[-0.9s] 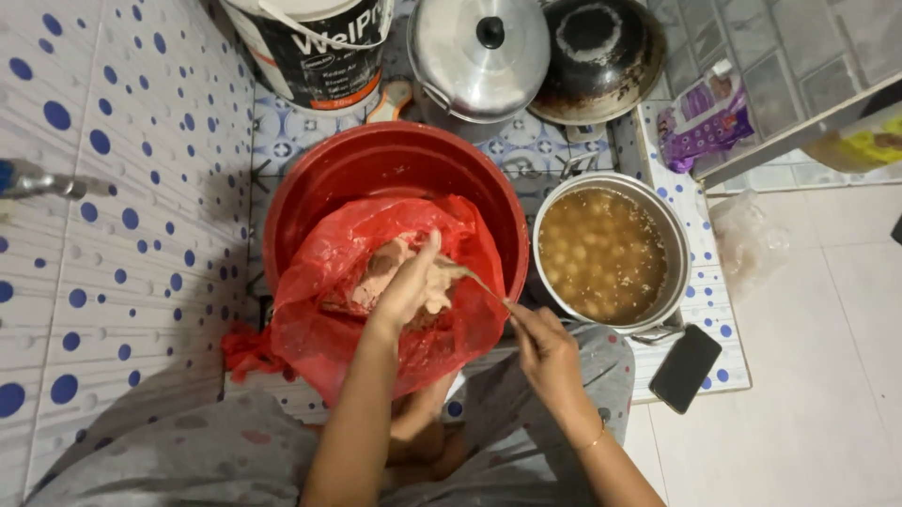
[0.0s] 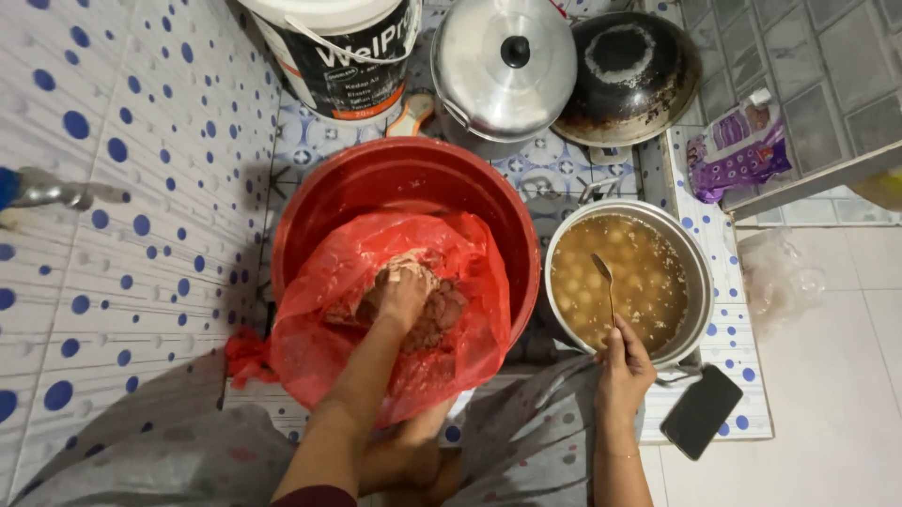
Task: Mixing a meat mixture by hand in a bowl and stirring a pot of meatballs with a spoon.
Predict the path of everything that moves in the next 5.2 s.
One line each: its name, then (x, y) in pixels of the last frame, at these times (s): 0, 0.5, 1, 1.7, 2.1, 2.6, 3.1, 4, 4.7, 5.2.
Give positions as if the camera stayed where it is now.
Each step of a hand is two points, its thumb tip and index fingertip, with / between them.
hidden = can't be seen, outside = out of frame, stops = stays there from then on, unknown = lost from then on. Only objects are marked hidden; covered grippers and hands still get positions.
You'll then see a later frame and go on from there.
metal spoon: (609, 286) (604, 285) (605, 290) (603, 289) (600, 287) (599, 289) (597, 286) (607, 293) (649, 306) (639, 302)
pale meat mixture: (406, 277) (404, 285) (404, 292) (409, 298) (412, 299) (408, 303) (401, 298) stops
left hand: (414, 296)/(419, 276) (409, 298)/(412, 296) (398, 326)/(401, 309) (433, 285)/(427, 280) (443, 289)/(423, 289) (435, 278)/(431, 276) (434, 283)/(422, 288) (408, 271)/(422, 297) (425, 286)/(423, 291) (441, 296)/(424, 297)
right hand: (615, 333)/(617, 318) (612, 331)/(613, 315) (613, 330)/(617, 316) (609, 329)/(613, 316) (608, 326)/(611, 312) (608, 330)/(613, 315) (606, 331)/(611, 318) (613, 335)/(615, 320) (642, 339)/(639, 325) (633, 336)/(630, 324)

